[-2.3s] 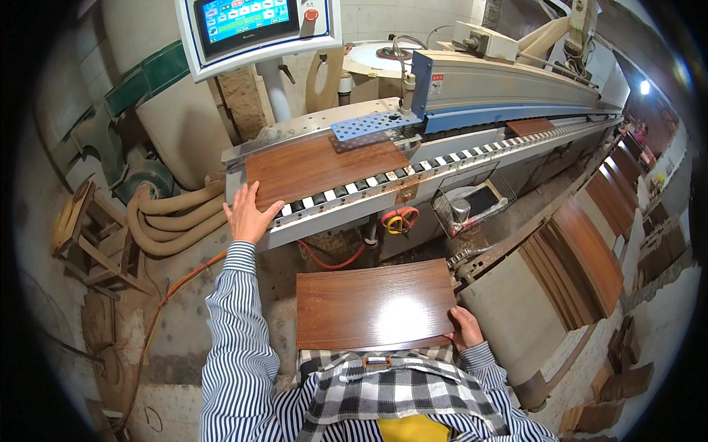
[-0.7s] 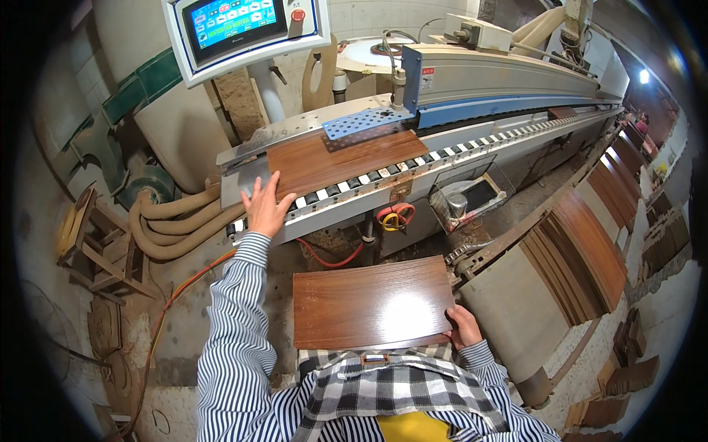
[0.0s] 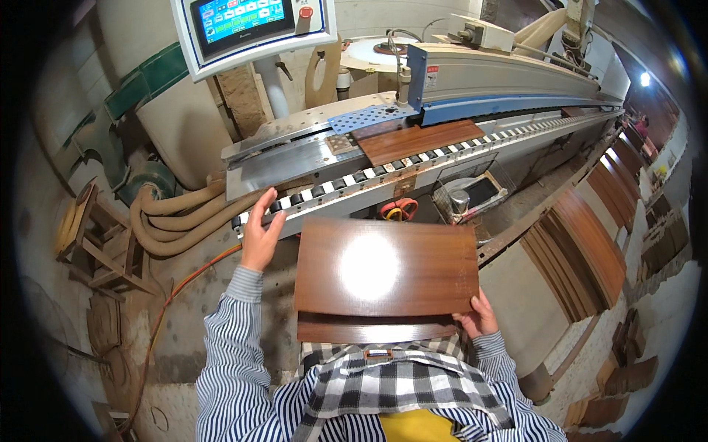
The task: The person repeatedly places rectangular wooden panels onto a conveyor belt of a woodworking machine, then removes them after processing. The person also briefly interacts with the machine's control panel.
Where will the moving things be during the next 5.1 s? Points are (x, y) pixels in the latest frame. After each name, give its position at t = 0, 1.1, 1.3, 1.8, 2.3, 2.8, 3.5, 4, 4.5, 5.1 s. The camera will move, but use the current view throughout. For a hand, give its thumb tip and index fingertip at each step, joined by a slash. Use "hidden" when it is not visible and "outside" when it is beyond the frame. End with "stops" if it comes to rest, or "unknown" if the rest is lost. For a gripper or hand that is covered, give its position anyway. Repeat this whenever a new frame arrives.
brown wood-grain panel: (387, 269) (314, 163) (314, 164) (315, 163) (316, 163) (319, 162) (342, 155) (381, 148) (460, 125) (460, 125)
brown wood-grain panel: (376, 329) (376, 304) (378, 302) (375, 301) (374, 302) (374, 302) (375, 301) (380, 299) (384, 249) (323, 182)
left hand: (285, 215)/(273, 191) (284, 198)/(261, 181) (277, 199)/(252, 181) unknown
right hand: (474, 296)/(466, 279) (451, 309)/(454, 310) (451, 302)/(453, 308) (451, 302)/(445, 303) (449, 303)/(444, 305) (447, 303)/(443, 306) (447, 305)/(441, 305) (447, 315)/(445, 293) (471, 281)/(466, 259) (429, 214)/(411, 209)

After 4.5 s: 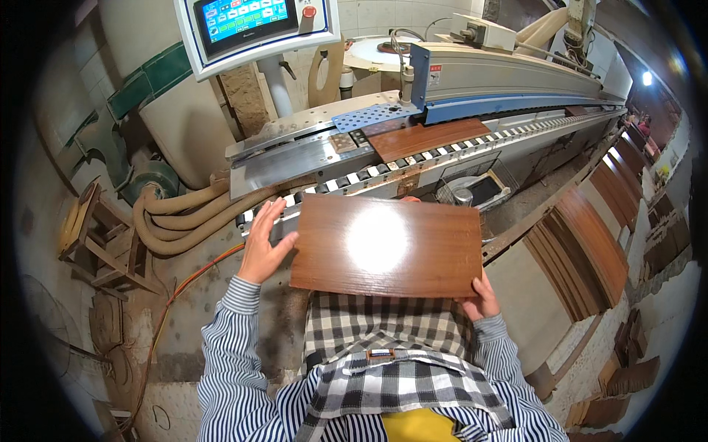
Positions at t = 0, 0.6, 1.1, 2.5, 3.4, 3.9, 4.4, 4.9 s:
brown wood-grain panel: (387, 246) (319, 180) (319, 161) hidden (328, 161) (344, 157) (404, 145) (551, 122)
left hand: (296, 237)/(282, 202) (279, 224)/(262, 200) (290, 196)/(267, 180) unknown
right hand: (474, 278)/(469, 257) (432, 212)/(413, 207) (427, 320)/(434, 297) (424, 321)/(435, 295) (422, 320)/(433, 295) (423, 319)/(432, 295) (467, 308)/(469, 292) (617, 313)/(614, 310)

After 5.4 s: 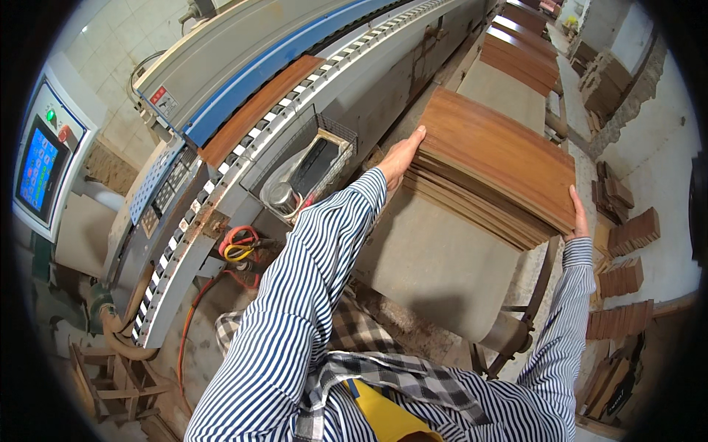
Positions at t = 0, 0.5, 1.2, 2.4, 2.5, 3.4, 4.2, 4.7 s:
brown wood-grain panel: (500, 157) (502, 170) (380, 328) (193, 377) (173, 370) (87, 318) (110, 207) (110, 207)
brown wood-grain panel: hidden hidden hidden (272, 392) (272, 392) (272, 392) (259, 349) (234, 334)
left hand: (423, 128)/(420, 140) (431, 148)/(434, 159) (286, 331)/(298, 313) (196, 386)/(186, 370) (187, 385)/(174, 368) (145, 297)/(135, 290) (149, 268)/(141, 257) (138, 320)/(131, 301)
right hand: (575, 188)/(564, 185) (581, 189)/(568, 186) (500, 304)/(490, 289) (324, 321)/(319, 290) (306, 304)/(300, 274) (341, 309)/(342, 282) (363, 299)/(361, 295) (353, 289)/(341, 274)

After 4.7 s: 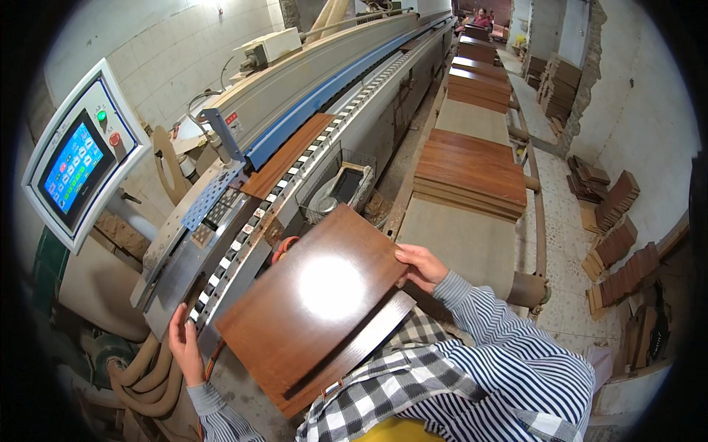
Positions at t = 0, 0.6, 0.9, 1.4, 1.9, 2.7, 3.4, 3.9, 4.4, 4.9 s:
brown wood-grain panel: (313, 296) (205, 280) (186, 271) (182, 272) (175, 276) (167, 284) (183, 260) (310, 88) stops
brown wood-grain panel: (360, 348) (360, 348) (360, 348) (325, 334) (322, 334) (322, 335) (320, 335) (317, 327) (229, 288) (199, 265)
left hand: (190, 323)/(182, 306) (202, 336)/(182, 323) (195, 310)/(175, 303) (195, 308)/(170, 304) (197, 307)/(170, 303) (188, 323)/(170, 314) (203, 292)/(181, 282) (199, 280)/(183, 268) (217, 348)/(191, 328) (195, 313)/(174, 307)
right hand: (398, 251)/(384, 249) (298, 229)/(288, 235) (368, 265)/(362, 254) (387, 275)/(397, 273) (392, 274)/(385, 275) (391, 279)/(382, 280) (391, 283)/(381, 276) (398, 276)/(382, 266) (315, 242)/(302, 238) (372, 267)/(369, 246)

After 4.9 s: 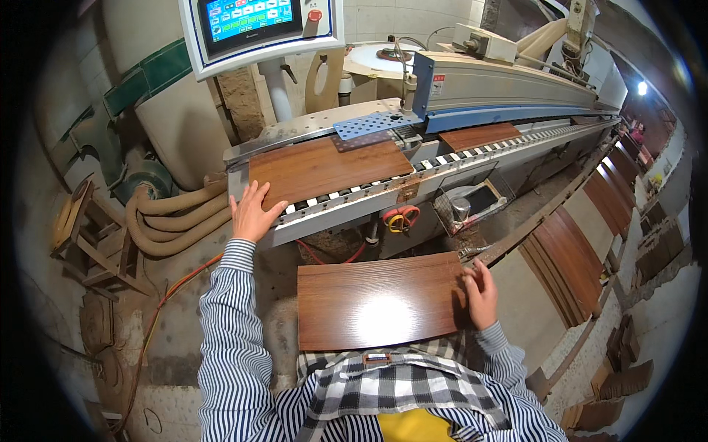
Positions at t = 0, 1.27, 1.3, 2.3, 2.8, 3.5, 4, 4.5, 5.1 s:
brown wood-grain panel: (329, 170) (337, 167) (338, 166) (349, 166) (363, 160) (577, 126) stops
brown wood-grain panel: (382, 304) (384, 299) (384, 299) (385, 299) (385, 299) (392, 281) (338, 202) (327, 169) (327, 164)
left hand: (284, 205)/(265, 186) (288, 200)/(262, 180) (287, 200)/(261, 181) (270, 207)/(258, 188) (289, 199)/(276, 177) (305, 198)/(295, 173) (277, 243)/(261, 214) (292, 199)/(268, 182) (274, 204)/(253, 186)
right hand: (467, 279)/(475, 261) (468, 296)/(460, 294) (467, 296)/(460, 294) (465, 297)/(457, 295) (465, 299)/(458, 294) (479, 297)/(470, 280) (432, 216)/(418, 209) (572, 407)/(563, 421) (603, 411)/(588, 434)

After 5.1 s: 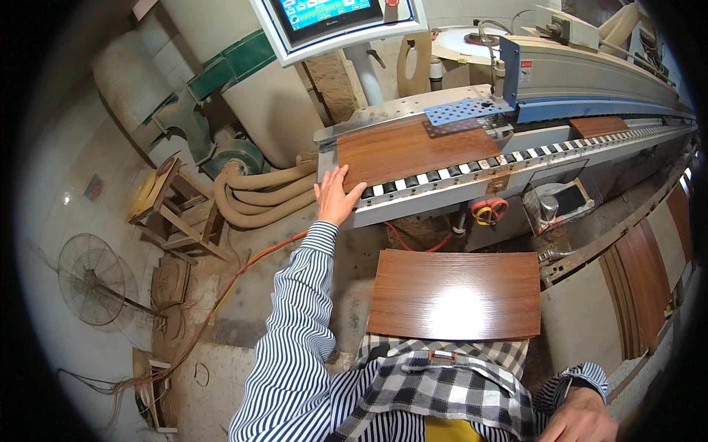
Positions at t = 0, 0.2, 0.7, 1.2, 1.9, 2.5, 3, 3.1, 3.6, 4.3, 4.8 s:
brown wood-grain panel: (417, 149) (420, 150) (427, 150) (422, 151) (424, 153) (463, 146) (514, 140) stops
brown wood-grain panel: (456, 295) (456, 295) (458, 294) (460, 290) (457, 293) (459, 293) (465, 288) (471, 275) (435, 187) (424, 150) (426, 151)
brown wood-grain panel: hidden hidden hidden hidden hidden hidden hidden (447, 331) (447, 331) (457, 296) (462, 290)
left hand: (364, 186)/(344, 167) (363, 186)/(345, 166) (358, 185)/(340, 168) (358, 187)/(341, 170) (354, 188)/(340, 169) (409, 173)/(391, 150) (404, 170)/(393, 146) (386, 184)/(377, 158) (369, 223)/(358, 194) (383, 181)/(361, 163) (382, 183)/(355, 162)

